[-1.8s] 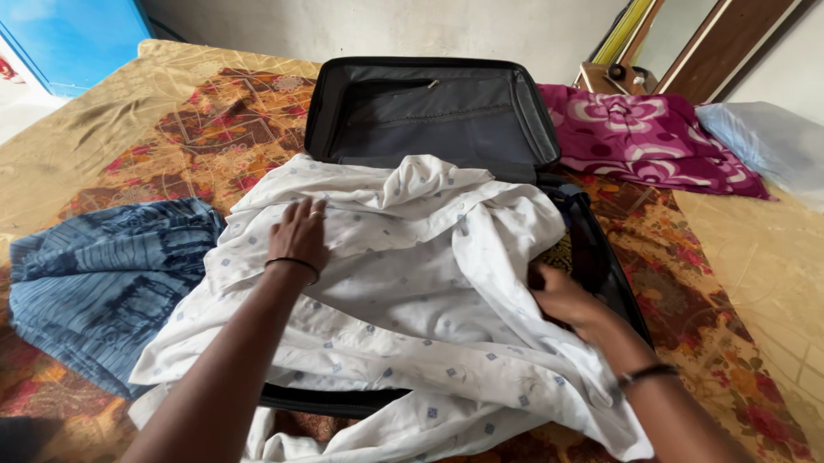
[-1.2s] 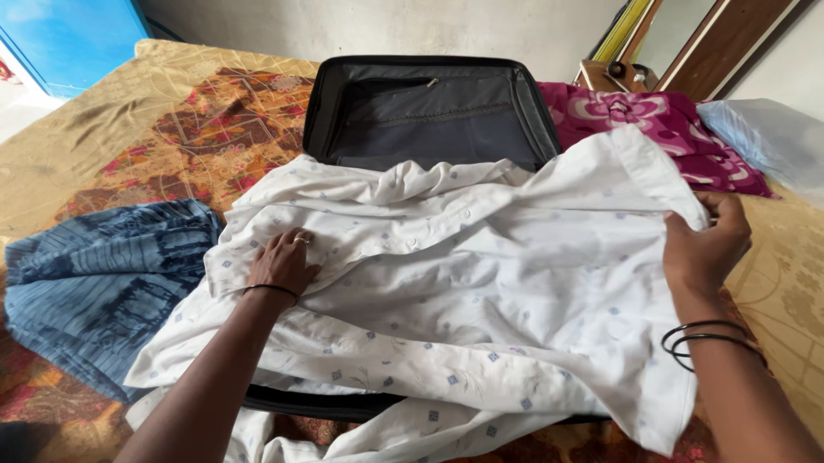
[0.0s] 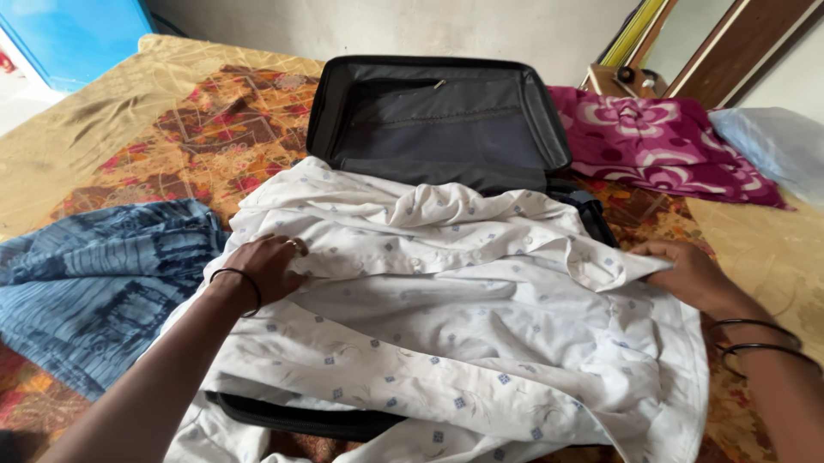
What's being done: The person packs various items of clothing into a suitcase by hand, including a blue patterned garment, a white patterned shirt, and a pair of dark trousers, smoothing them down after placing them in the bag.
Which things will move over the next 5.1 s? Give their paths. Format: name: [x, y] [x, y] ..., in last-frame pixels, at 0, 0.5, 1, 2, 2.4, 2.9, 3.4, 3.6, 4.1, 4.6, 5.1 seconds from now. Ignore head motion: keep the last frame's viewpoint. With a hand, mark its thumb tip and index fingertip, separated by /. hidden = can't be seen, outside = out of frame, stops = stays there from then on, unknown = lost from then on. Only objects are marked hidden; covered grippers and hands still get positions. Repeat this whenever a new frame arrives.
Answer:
white patterned shirt: [438, 309] [427, 308] [420, 306] [407, 299] [396, 299] [424, 303] [434, 298] [432, 279] [408, 285] [401, 305] [406, 301]
left hand: [306, 281]/[303, 254] [211, 251]/[224, 254] [214, 236]/[217, 229] [280, 123]/[275, 130] [347, 108]/[347, 111] [239, 225]/[197, 237] [249, 206]/[231, 203] [204, 160]/[190, 164] [233, 253]/[225, 271] [204, 280]/[201, 277] [203, 271]/[194, 274]
right hand: [641, 284]/[629, 260] [675, 299]/[696, 288] [731, 244]/[721, 224] [465, 242]/[443, 173] [471, 156]/[466, 156] [604, 250]/[611, 255] [631, 264]/[644, 262] [632, 232]/[655, 226] [560, 310]/[557, 313] [582, 331]/[573, 331] [653, 434]/[603, 371]

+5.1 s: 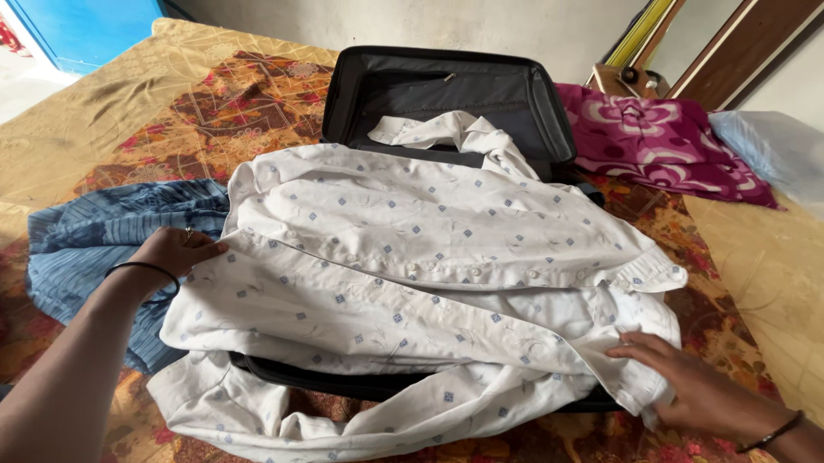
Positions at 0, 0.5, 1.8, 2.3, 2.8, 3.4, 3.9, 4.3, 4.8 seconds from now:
white patterned shirt: [418, 286] [420, 272] [427, 282] [422, 278] [429, 281] [434, 267] [437, 272] [421, 262] [420, 267]
left hand: [225, 251]/[215, 254] [224, 227]/[213, 229] [205, 354]/[181, 370] [131, 406]/[134, 403] [36, 366]/[85, 352] [124, 238]/[150, 237] [92, 280]/[119, 284] [268, 246]/[246, 251] [657, 318]/[605, 285]
right hand: [652, 416]/[606, 356] [629, 276]/[636, 278] [611, 302]/[613, 292] [681, 307]/[687, 321] [697, 313]/[701, 321] [694, 310]/[689, 315] [709, 328]/[712, 325] [683, 328]/[693, 319] [676, 325]/[686, 332]

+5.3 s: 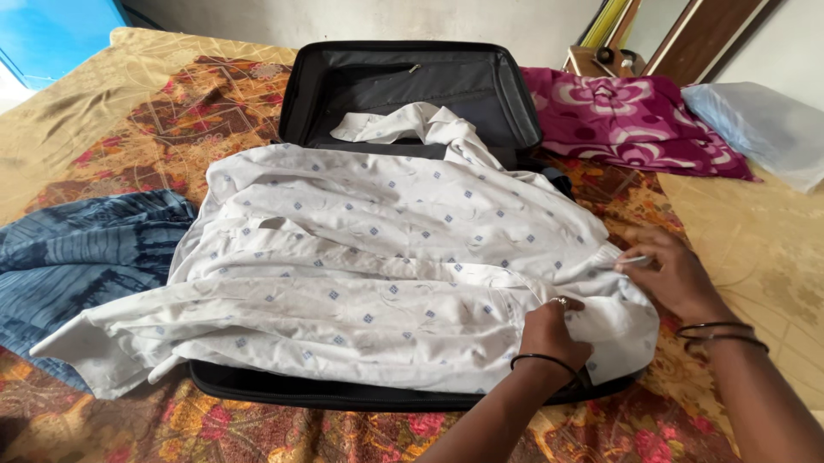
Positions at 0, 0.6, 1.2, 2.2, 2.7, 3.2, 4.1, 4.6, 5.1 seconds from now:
left hand: [584, 347]/[578, 310] [611, 253]/[601, 213] [613, 175]/[587, 182] [608, 144]/[594, 128] [636, 332]/[605, 304] [617, 318]/[613, 305] [582, 351]/[588, 319] [614, 319]/[613, 317] [583, 272]/[576, 250]
right hand: [618, 271]/[619, 247] [664, 244]/[664, 225] [643, 266]/[626, 272] [652, 284]/[646, 286] [613, 247]/[622, 238] [626, 220]/[626, 222] [617, 219]/[620, 225] [614, 219]/[613, 216] [624, 215]/[636, 196]

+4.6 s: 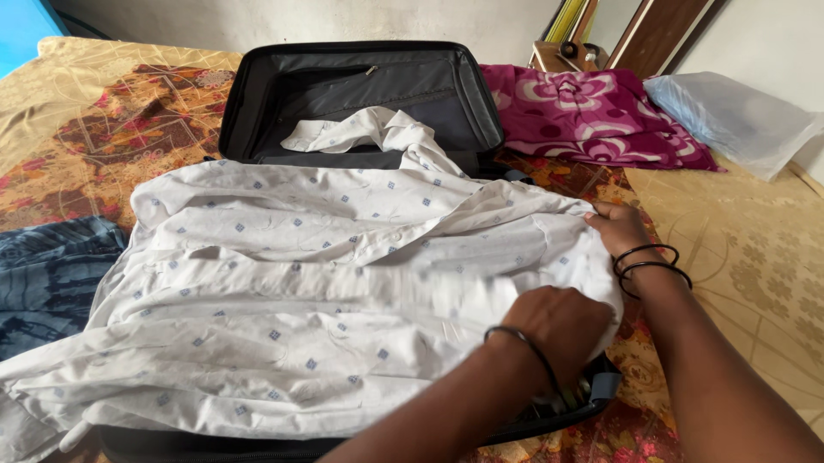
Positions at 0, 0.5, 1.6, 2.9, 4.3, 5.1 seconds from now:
white patterned shirt: [348, 286] [351, 286] [368, 282] [349, 293] [376, 285] [363, 285]
left hand: [584, 334]/[583, 331] [551, 282]/[543, 258] [201, 291]/[195, 265] outside [96, 247]/[61, 238] [241, 251]/[214, 217]
right hand: [585, 217]/[585, 214] [594, 215]/[605, 194] [593, 278]/[595, 279] [554, 267]/[558, 255] [519, 231]/[519, 225] [467, 244]/[462, 223]

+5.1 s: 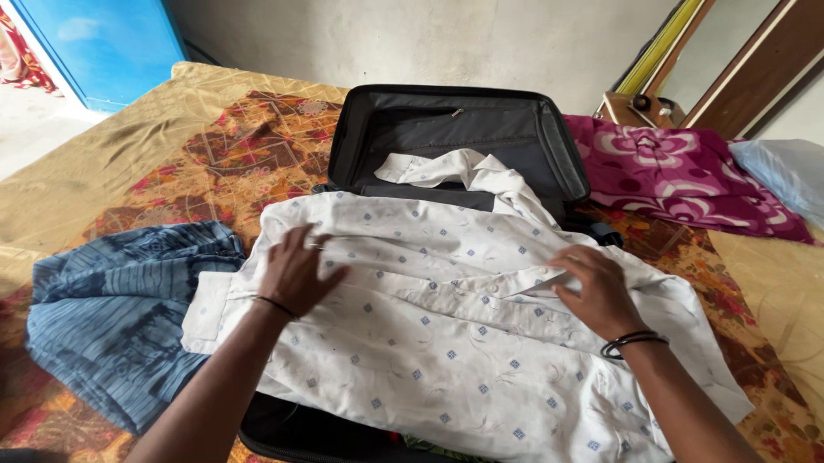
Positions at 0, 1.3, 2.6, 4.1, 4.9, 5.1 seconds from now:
left hand: [343, 268]/[321, 234] [544, 316]/[548, 317] [577, 336]/[573, 321] [564, 305]/[573, 300] [408, 207]/[397, 182] [368, 226]/[335, 196]
right hand: [554, 287]/[552, 266] [619, 281]/[608, 275] [631, 270]/[634, 250] [618, 326]/[604, 314] [599, 213]/[606, 199] [579, 249]/[596, 232]

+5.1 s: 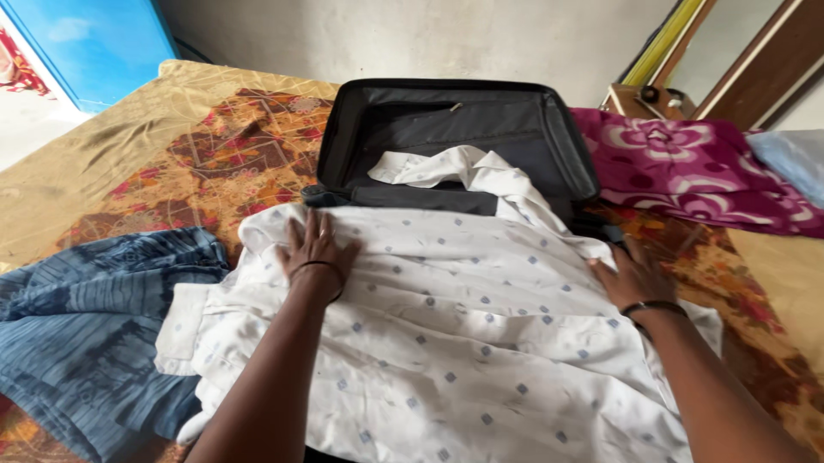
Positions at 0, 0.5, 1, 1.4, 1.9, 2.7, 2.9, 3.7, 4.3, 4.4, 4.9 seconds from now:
left hand: [360, 243]/[325, 211] [346, 256]/[313, 221] [346, 260]/[312, 225] [343, 263]/[311, 227] [344, 263]/[311, 229] [369, 265]/[339, 230] [432, 226]/[417, 226] [414, 197]/[459, 202] [236, 220]/[230, 226] [243, 226]/[241, 231] [215, 233]/[224, 234]
right hand: [588, 263]/[606, 244] [622, 259]/[629, 253] [588, 210]/[605, 227] [560, 224]/[564, 211] [537, 214]/[546, 199] [530, 308]/[511, 288] [542, 295]/[531, 277] [578, 255]/[575, 239] [596, 270]/[594, 253] [606, 263]/[602, 251] [627, 286]/[614, 279]

